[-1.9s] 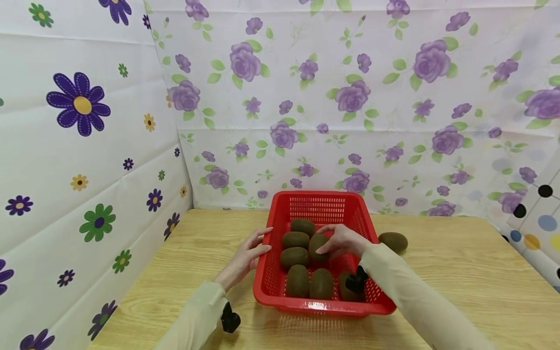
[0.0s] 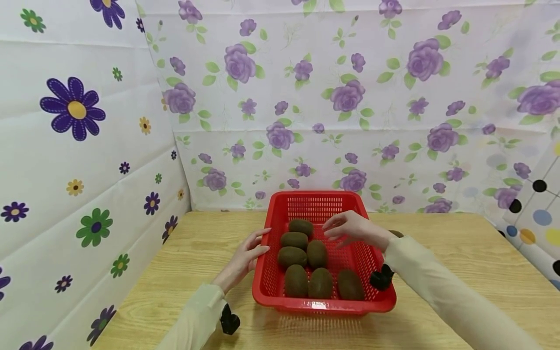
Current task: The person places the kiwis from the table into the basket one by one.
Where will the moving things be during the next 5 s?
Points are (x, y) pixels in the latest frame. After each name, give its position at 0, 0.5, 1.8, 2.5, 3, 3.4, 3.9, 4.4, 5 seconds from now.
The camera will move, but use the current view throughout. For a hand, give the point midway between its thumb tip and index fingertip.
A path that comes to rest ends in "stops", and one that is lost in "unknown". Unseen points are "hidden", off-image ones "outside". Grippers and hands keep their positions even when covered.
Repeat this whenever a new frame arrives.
brown kiwi: (396, 235) (396, 235) (396, 235) (396, 235) (390, 239) (390, 240) (391, 235) (397, 222) (381, 212)
right hand: (320, 230) (348, 218) (394, 230) (391, 230) (386, 231) (384, 233) (385, 230) (394, 217) (378, 208)

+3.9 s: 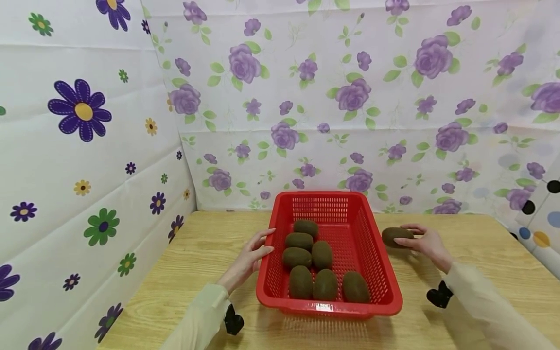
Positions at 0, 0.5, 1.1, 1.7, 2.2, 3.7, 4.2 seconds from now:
brown kiwi: (397, 237) (403, 224) (387, 214) (355, 226) (344, 246) (342, 260) (348, 261)
right hand: (392, 231) (401, 218) (385, 209) (350, 220) (335, 240) (334, 252) (334, 247)

